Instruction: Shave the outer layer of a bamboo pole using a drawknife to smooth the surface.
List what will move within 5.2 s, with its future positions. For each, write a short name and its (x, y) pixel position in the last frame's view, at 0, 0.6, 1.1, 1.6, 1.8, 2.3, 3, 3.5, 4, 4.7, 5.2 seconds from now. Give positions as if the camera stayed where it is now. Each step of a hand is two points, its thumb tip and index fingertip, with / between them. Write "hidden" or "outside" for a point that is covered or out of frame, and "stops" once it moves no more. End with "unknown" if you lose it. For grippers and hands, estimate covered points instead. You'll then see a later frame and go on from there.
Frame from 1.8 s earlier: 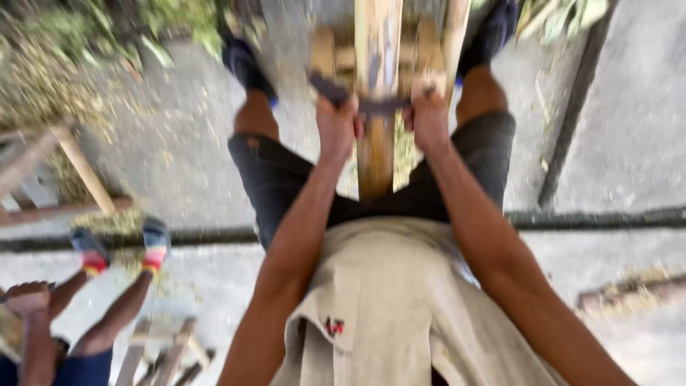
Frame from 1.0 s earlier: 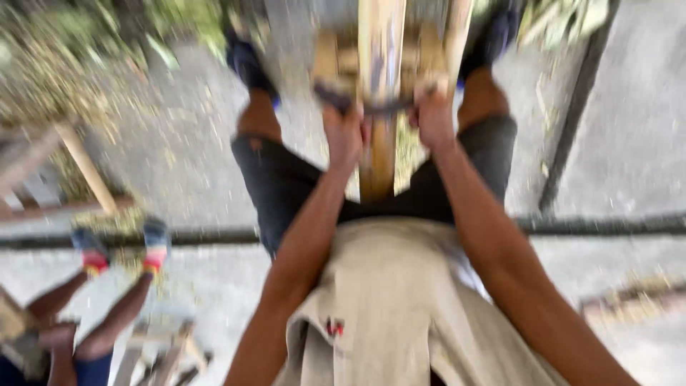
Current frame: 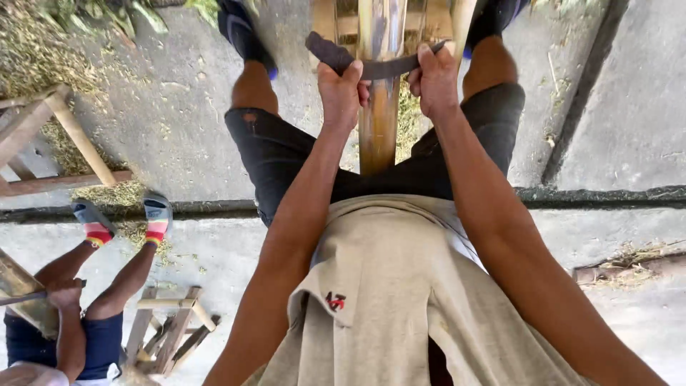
dark curved shaving knife: (372, 70) (370, 73) (369, 80) (373, 73) (376, 94) (375, 74) (372, 83) (371, 94) (368, 96) (368, 87) (369, 68)
left hand: (360, 76)/(355, 81) (352, 64)/(346, 63) (350, 67)/(342, 64) (356, 74)/(348, 70) (357, 81)/(344, 58) (358, 64)/(353, 62) (356, 71)/(350, 62) (350, 90)/(340, 82) (346, 81)/(337, 80) (349, 75)/(340, 71) (350, 76)/(341, 59)
right hand: (422, 59)/(418, 75) (424, 47)/(418, 54) (420, 57)/(414, 66) (422, 69)/(414, 74) (423, 75)/(419, 78) (423, 68)/(417, 80) (422, 72)/(416, 82) (415, 84)/(411, 88) (417, 84)/(413, 93) (420, 81)/(418, 88) (421, 78)/(419, 79)

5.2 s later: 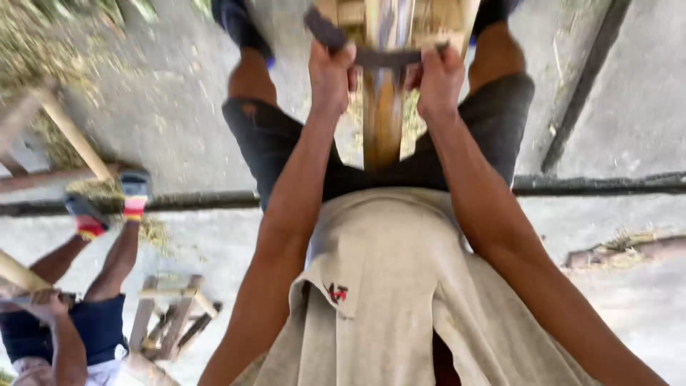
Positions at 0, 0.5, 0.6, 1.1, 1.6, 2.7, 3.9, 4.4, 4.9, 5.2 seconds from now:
dark curved shaving knife: (371, 58) (374, 70) (374, 64) (377, 65) (385, 65) (385, 75) (380, 77) (378, 60) (379, 53) (383, 58)
left hand: (351, 67)/(342, 49) (358, 57)/(347, 54) (358, 56)/(345, 47) (362, 59)/(348, 55) (365, 55)/(360, 54) (366, 52)/(359, 46) (363, 73)/(356, 76) (365, 69)/(360, 65) stops
right hand: (424, 69)/(422, 70) (430, 51)/(426, 57) (430, 50)/(427, 58) (428, 56)/(425, 65) (438, 64)/(433, 70) (439, 58)/(431, 66) (438, 58)/(432, 68) (439, 60)/(434, 73) (441, 63)/(431, 79) (442, 53)/(434, 68)

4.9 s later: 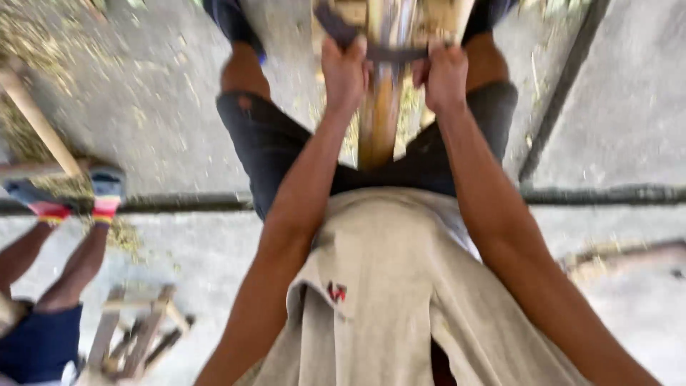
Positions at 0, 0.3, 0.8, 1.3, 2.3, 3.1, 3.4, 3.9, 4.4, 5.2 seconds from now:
dark curved shaving knife: (378, 53) (382, 57) (381, 70) (385, 77) (385, 68) (423, 141) (439, 126) (391, 57) (405, 97) hidden
thick bamboo pole: (389, 32) (389, 32) (389, 32) (389, 32) (389, 32) (389, 32) (416, 51) (402, 38) stops
left hand: (365, 64)/(359, 60) (365, 64)/(361, 60) (367, 56)/(364, 58) (369, 59)/(364, 56) (371, 38)/(367, 43) (402, 148)/(401, 118) (425, 140)/(422, 122) (364, 88)/(358, 89) (384, 110)/(381, 112) outside
right hand: (434, 67)/(424, 82) (438, 56)/(431, 70) (440, 56)/(428, 61) (440, 65)/(430, 76) (441, 41)/(432, 55) (503, 120)/(491, 121) (539, 127)/(510, 125) (484, 133)/(481, 120) (447, 99)/(456, 76) unknown

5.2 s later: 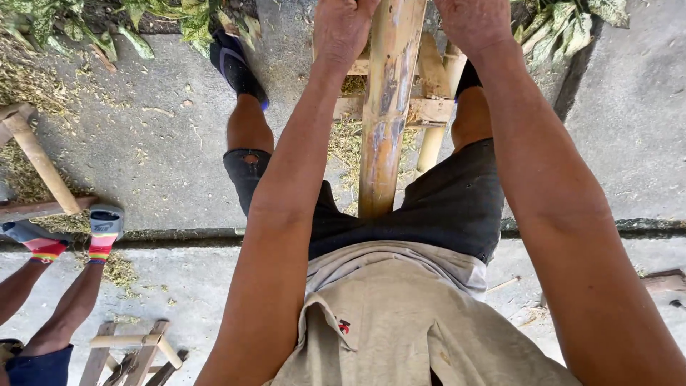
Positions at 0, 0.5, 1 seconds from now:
left hand: outside/(369, 3) (373, 6)/(367, 16) (378, 92)/(367, 91)

